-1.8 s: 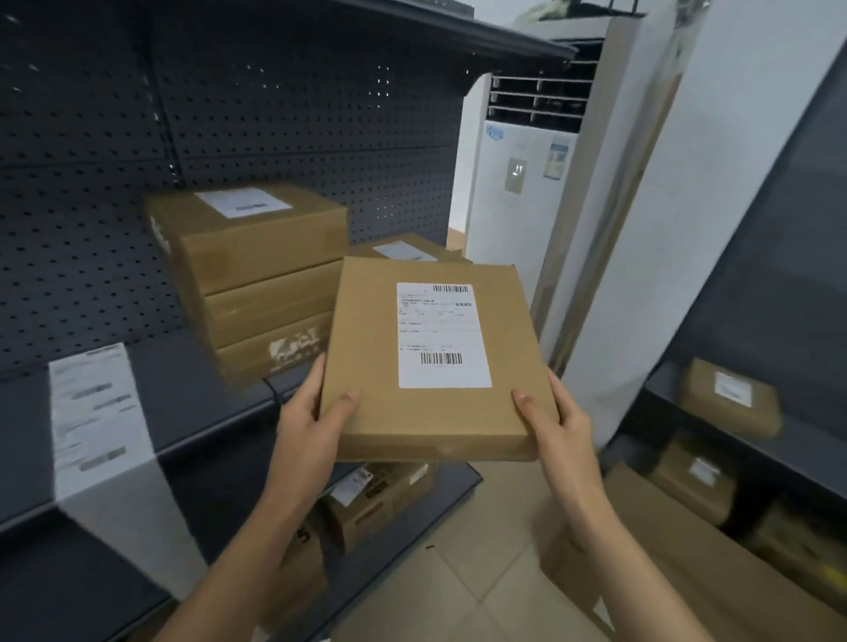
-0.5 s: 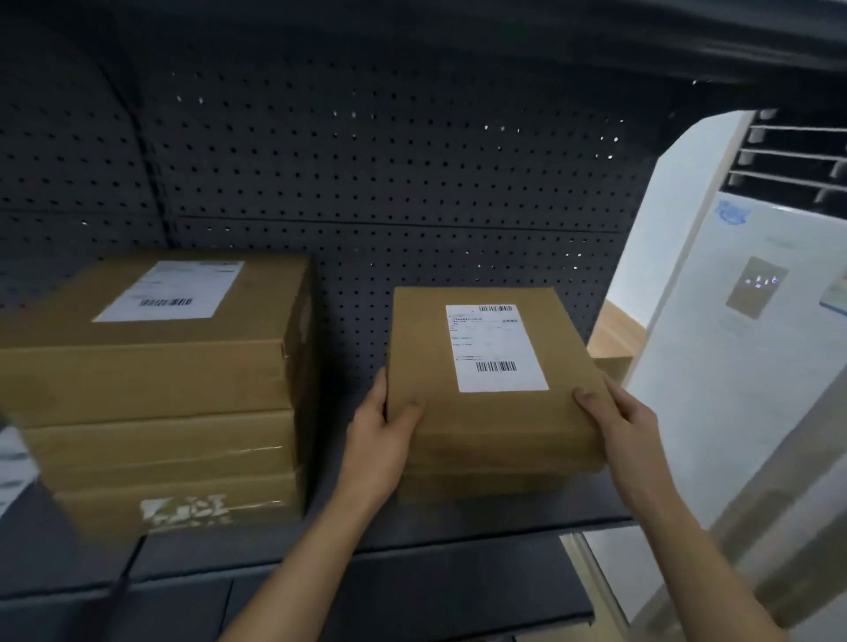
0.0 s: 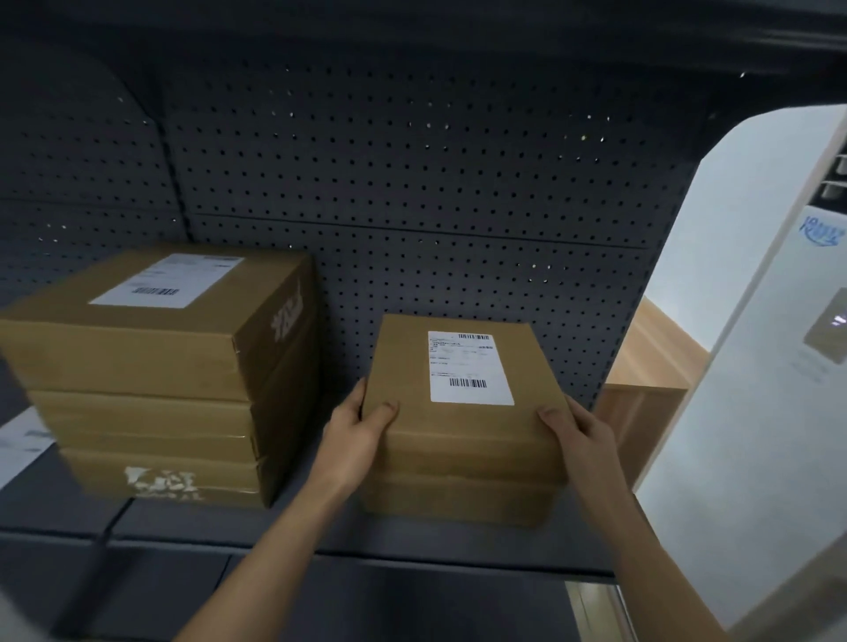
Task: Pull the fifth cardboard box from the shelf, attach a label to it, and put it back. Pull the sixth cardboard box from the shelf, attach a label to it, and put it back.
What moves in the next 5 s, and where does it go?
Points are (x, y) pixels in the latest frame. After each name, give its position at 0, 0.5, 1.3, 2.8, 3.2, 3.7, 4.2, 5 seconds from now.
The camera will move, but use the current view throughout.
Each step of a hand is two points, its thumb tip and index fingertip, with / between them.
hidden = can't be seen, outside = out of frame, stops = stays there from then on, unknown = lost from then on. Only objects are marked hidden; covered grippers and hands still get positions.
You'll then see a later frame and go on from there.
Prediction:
brown cardboard box: (463, 394) (463, 384) (459, 413) stops
left hand: (393, 400)/(384, 370) (390, 394)/(381, 368) (143, 469)/(163, 458) unknown
right hand: (543, 406)/(540, 386) (536, 399)/(535, 386) (263, 445)/(266, 426) outside outside outside outside outside

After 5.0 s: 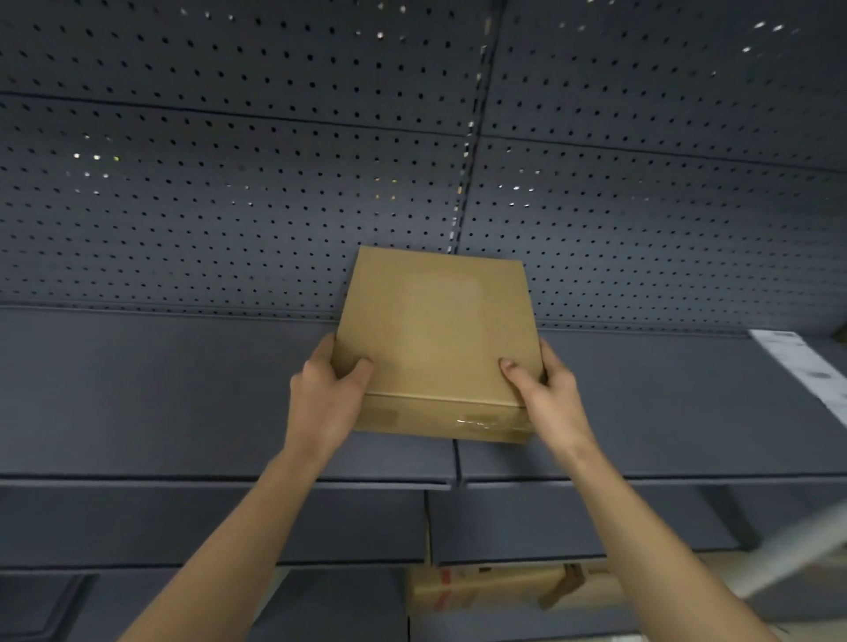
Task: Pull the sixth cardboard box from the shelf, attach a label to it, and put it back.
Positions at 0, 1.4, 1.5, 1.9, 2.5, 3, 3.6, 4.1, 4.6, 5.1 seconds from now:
brown cardboard box: (439, 342) (689, 360) (687, 360) (687, 360) (694, 367) stops
white shipping label: (834, 397) (834, 397) (834, 397) (834, 397) (834, 397) (834, 397) outside outside outside outside
long label backing strip: (814, 384) (814, 384) (814, 384) (814, 384) (814, 384) (814, 384) outside outside stops
left hand: (365, 357)/(357, 341) (663, 369)/(621, 355) (664, 368)/(623, 356) (661, 366)/(611, 357) (781, 356)/(771, 332) outside outside outside outside outside
right hand: (504, 361)/(513, 336) (750, 371)/(744, 354) (747, 370)/(741, 354) (748, 367)/(735, 355) outside/(838, 366) outside outside outside outside outside

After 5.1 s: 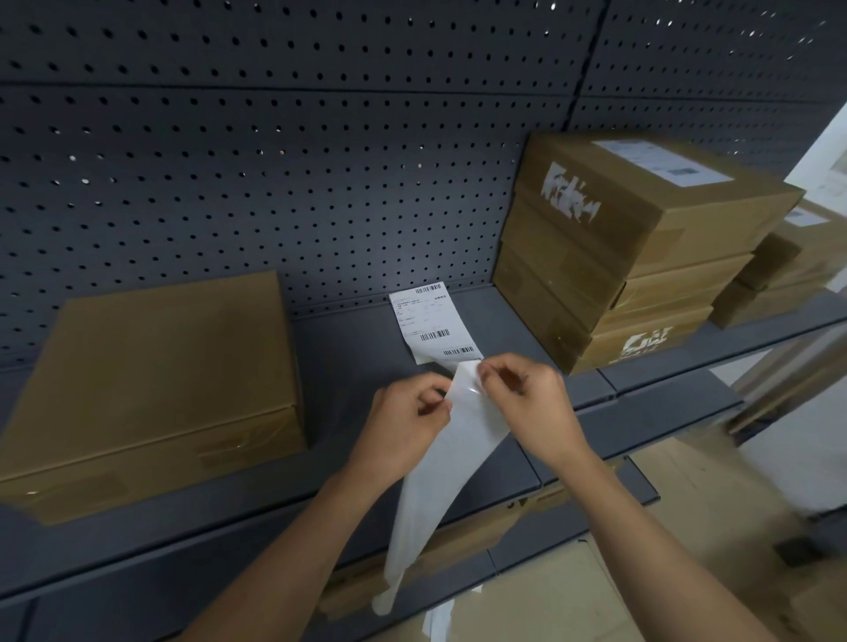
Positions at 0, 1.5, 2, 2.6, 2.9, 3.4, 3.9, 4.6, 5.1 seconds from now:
white shipping label: (461, 357) (521, 277) (502, 245) (291, 285) (182, 307) (117, 311) (143, 306) (171, 312) (179, 333)
long label backing strip: (453, 437) (437, 409) (441, 421) (473, 385) stops
left hand: (446, 404)/(460, 397) (395, 431)/(393, 433) (406, 443)/(408, 444) (226, 278)/(288, 301) (151, 323)/(185, 319) (44, 295)/(78, 297) (76, 300)/(105, 292) (90, 332)/(99, 330) (104, 352)/(95, 330)
right hand: (484, 371)/(478, 379) (589, 224)/(574, 226) (581, 212)/(564, 212) (341, 262)/(325, 262) (168, 381)/(171, 356) (159, 285)/(156, 281) (144, 293)/(149, 305) (180, 303)/(184, 312) (187, 345)/(200, 334)

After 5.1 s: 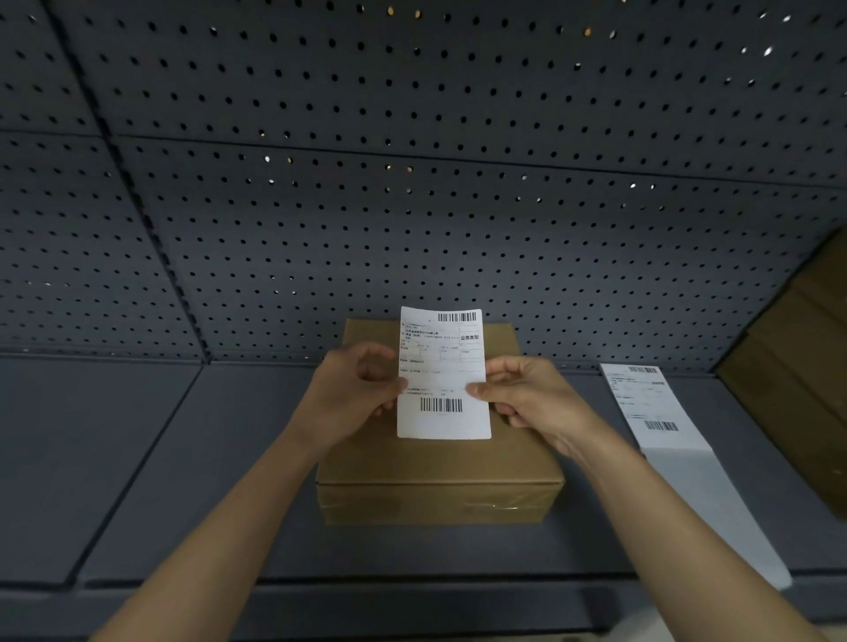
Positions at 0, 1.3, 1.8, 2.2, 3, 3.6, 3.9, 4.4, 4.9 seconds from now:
white shipping label: (443, 373) (439, 376) (440, 376) (440, 387) (438, 384) (429, 384) stops
left hand: (403, 383)/(397, 361) (412, 408)/(405, 337) (413, 409)/(406, 338) (414, 405)/(397, 336) (411, 390)/(387, 338) (401, 337)/(372, 315) (385, 350)/(352, 317) (381, 365)/(366, 364) (378, 366)/(367, 362)
right hand: (467, 392)/(469, 381) (469, 403)/(467, 388) (469, 398)/(468, 373) (468, 404)/(486, 347) (469, 388)/(481, 342) (462, 336)/(477, 326) (467, 346)/(468, 325) (411, 497)/(412, 394) (430, 466)/(434, 377)

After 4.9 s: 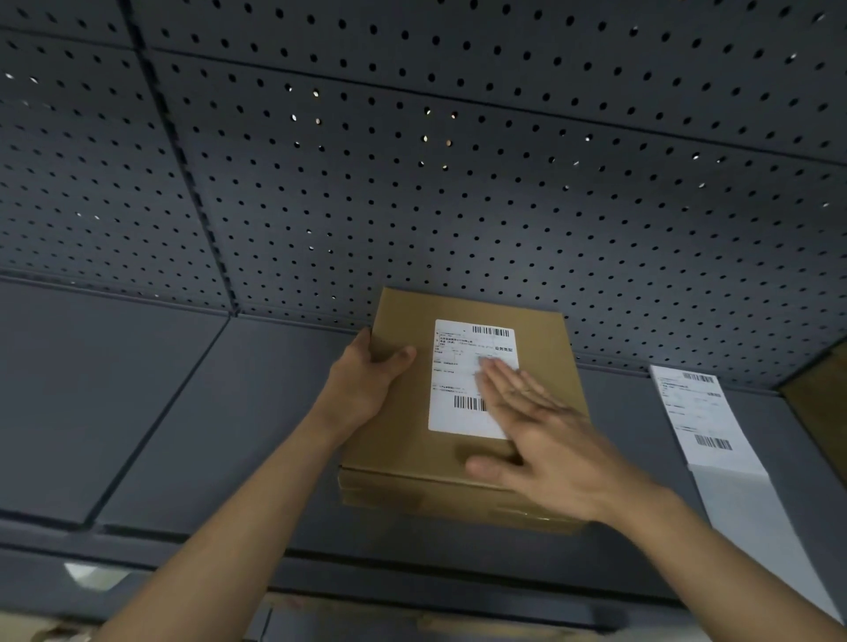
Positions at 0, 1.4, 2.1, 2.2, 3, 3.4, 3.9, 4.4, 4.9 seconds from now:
white shipping label: (472, 377) (472, 377) (472, 377) (472, 377) (472, 377) (472, 377) (472, 377) (492, 388) (486, 403)
left hand: (415, 343)/(402, 335) (396, 333)/(397, 334) (388, 331)/(393, 329) (386, 331)/(397, 332) (388, 331)/(399, 335) (383, 331)/(388, 325) (394, 331)/(363, 320) (388, 409)/(403, 385) (371, 440)/(381, 413)
right hand: (467, 463)/(477, 363) (441, 508)/(422, 396) (440, 485)/(429, 370) (435, 543)/(411, 407) (432, 499)/(412, 380) (421, 389)/(419, 311) (448, 347)/(465, 295) (558, 415)/(586, 380) (559, 431)/(558, 394)

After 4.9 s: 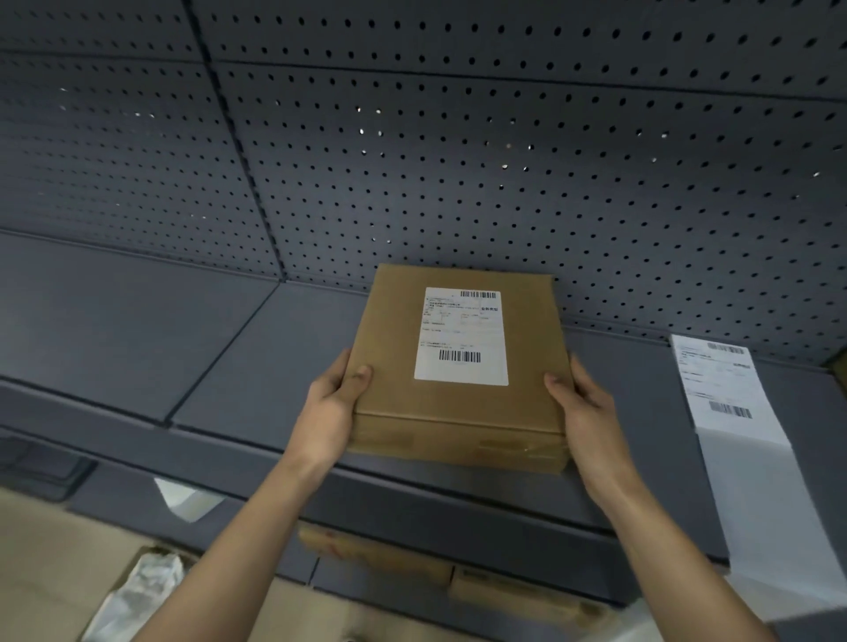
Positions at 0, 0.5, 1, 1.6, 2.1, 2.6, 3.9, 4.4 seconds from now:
brown cardboard box: (459, 364) (453, 383) outside hidden hidden hidden outside outside
white shipping label: (462, 335) (432, 383) hidden hidden hidden hidden hidden hidden
left hand: (369, 366)/(381, 348) (352, 373)/(369, 341) (517, 524)/(531, 442) unknown
right hand: (544, 375)/(551, 346) (562, 412)/(581, 369) outside unknown

